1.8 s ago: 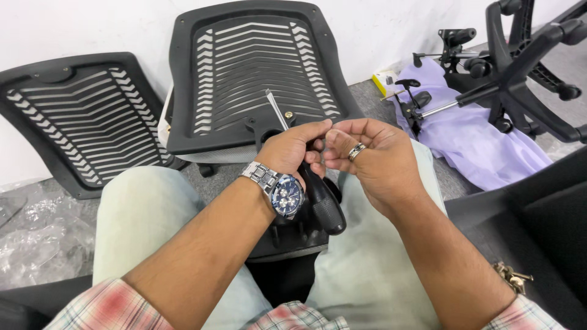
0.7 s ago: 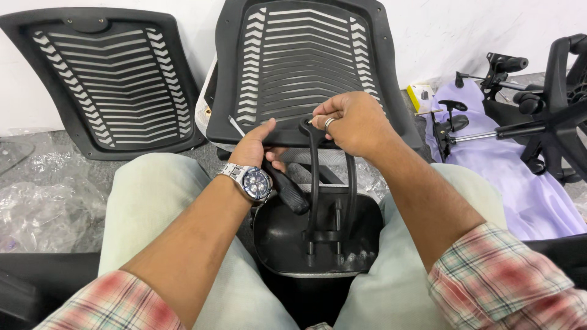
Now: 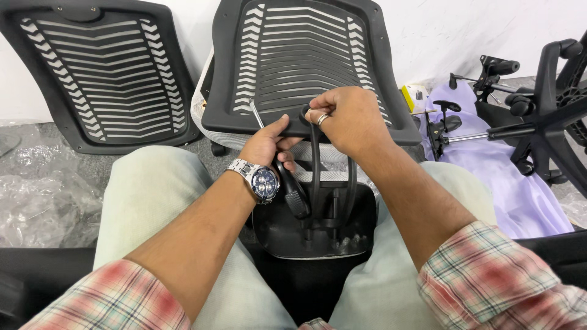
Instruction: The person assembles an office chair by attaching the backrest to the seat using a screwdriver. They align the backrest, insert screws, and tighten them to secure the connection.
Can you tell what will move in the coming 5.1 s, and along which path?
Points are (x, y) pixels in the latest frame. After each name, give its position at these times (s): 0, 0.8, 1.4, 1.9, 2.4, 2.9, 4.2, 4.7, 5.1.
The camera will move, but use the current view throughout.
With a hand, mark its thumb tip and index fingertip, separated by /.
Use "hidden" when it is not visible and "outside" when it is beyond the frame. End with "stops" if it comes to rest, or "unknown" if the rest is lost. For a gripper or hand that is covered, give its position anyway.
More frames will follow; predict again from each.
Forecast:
black-handled screwdriver: (280, 166) (287, 163) (294, 165) (296, 170) (303, 180) (297, 180) (295, 164) stops
left hand: (285, 114)/(295, 131) (293, 114)/(296, 132) (302, 115)/(311, 132) (300, 116)/(314, 133) (316, 128)/(330, 142) (306, 131)/(317, 141) (298, 111)/(311, 126) stops
right hand: (309, 114)/(314, 106) (309, 111)/(315, 113) (313, 111)/(322, 116) (313, 108)/(320, 115) (312, 110)/(318, 116) (311, 120)/(315, 120) (315, 95)/(319, 98) (319, 97)/(321, 100) (312, 100)/(328, 112)

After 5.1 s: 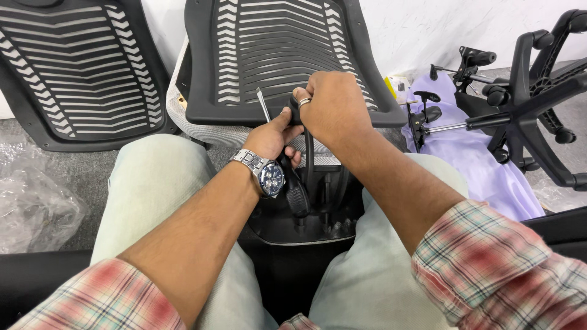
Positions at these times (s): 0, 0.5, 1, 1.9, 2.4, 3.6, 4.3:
black headrest with bracket: (312, 192) (312, 191) (312, 192) (311, 196) (315, 206) (313, 199) (314, 201)
left hand: (287, 106)/(299, 123) (289, 109)/(300, 124) (289, 109)/(299, 126) (287, 106)/(302, 130) (298, 105)/(303, 123) (307, 109)/(306, 125) (308, 110)/(308, 128)
right hand: (297, 92)/(314, 105) (302, 96)/(308, 100) (302, 102)/(306, 99) (303, 141)/(321, 131) (299, 142)/(322, 133) (300, 100)/(306, 109) (299, 100)/(309, 112)

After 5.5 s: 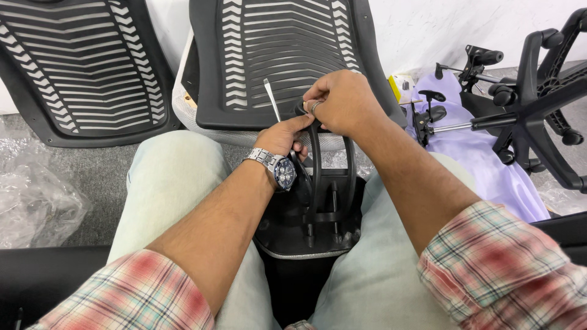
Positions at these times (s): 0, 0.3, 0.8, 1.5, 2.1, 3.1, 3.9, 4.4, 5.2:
left hand: (312, 114)/(307, 127) (311, 114)/(307, 128) (313, 114)/(308, 129) (315, 118)/(310, 130) (318, 117)/(314, 131) (307, 114)/(308, 122) (297, 118)/(304, 121) stops
right hand: (306, 105)/(306, 102) (306, 102)/(313, 105) (305, 107)/(318, 111) (304, 108)/(321, 108) (305, 98)/(319, 105) (300, 105)/(321, 109) (308, 104)/(311, 103) (300, 97)/(324, 108) (306, 107)/(309, 104)

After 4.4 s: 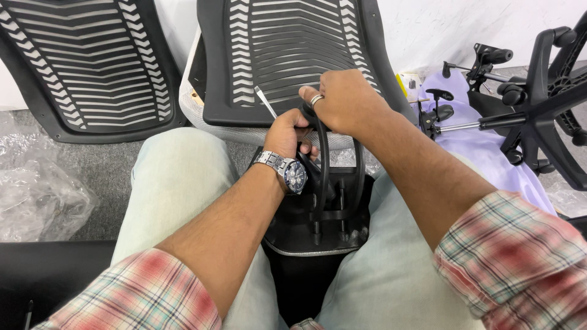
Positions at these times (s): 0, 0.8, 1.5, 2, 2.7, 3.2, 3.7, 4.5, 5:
black-handled screwdriver: (301, 157) (299, 157) (299, 155) (295, 157) stops
black headrest with bracket: (325, 200) (322, 200) (322, 200) (320, 200) (323, 203) (320, 200) (317, 200) (311, 199) (310, 199)
left hand: (304, 117)/(309, 118) (303, 116)/(310, 118) (291, 103)/(304, 116) (283, 107)/(298, 118) (282, 109)/(297, 121) (281, 110)/(295, 121) (274, 106)/(289, 118) stops
right hand: (307, 95)/(330, 107) (313, 105)/(315, 102) (308, 101)/(321, 101) (302, 98)/(318, 112) (303, 104)/(315, 107) (300, 108)/(317, 115) (292, 102)/(312, 116) (299, 112)/(308, 113) (296, 103)/(311, 113)

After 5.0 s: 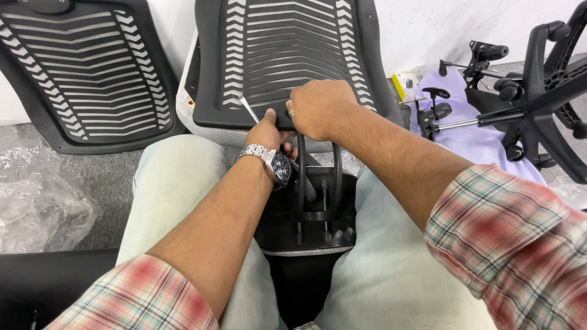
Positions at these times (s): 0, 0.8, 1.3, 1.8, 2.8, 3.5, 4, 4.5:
black-handled screwdriver: (288, 159) (288, 158) (289, 158) (287, 158) (282, 159) (260, 172) (248, 178) (257, 170)
black headrest with bracket: (308, 201) (310, 200) (309, 200) (308, 199) (311, 201) (309, 224) (307, 228) (303, 222)
black slatted chair backrest: (290, 51) (291, 50) (290, 50) (290, 50) (292, 49) (298, 65) (296, 70) (305, 70)
left hand: (269, 109)/(286, 121) (272, 109)/(289, 120) (272, 109)/(289, 121) (270, 110)/(288, 122) (272, 108)/(287, 119) (266, 125)/(277, 137) (262, 131)/(270, 144) (260, 120)/(263, 136)
right hand: (290, 105)/(306, 115) (291, 102)/(306, 108) (291, 102)/(311, 118) (291, 105)/(310, 119) (296, 177)/(346, 131) (288, 194)/(339, 151) (281, 199)/(341, 145) (280, 195)/(309, 175)

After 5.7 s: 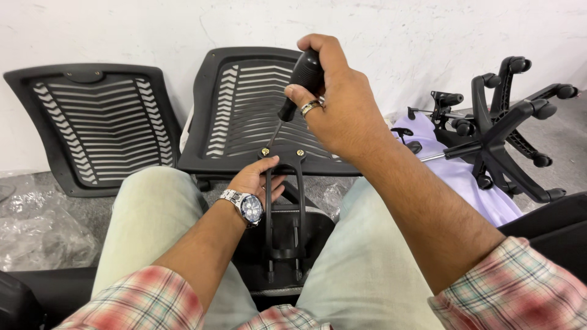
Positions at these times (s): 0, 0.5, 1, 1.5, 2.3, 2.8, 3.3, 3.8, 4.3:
black-handled screwdriver: (291, 105) (276, 110) (274, 112) (271, 109) (268, 105) (265, 106) (268, 107) stops
right hand: (288, 88)/(301, 45) (271, 94)/(280, 52) (270, 95)/(277, 58) (271, 84)/(274, 51) (258, 74)/(260, 35) (255, 69)/(254, 40) (247, 68)/(262, 50) (270, 73)/(263, 31) (256, 77)/(259, 49)

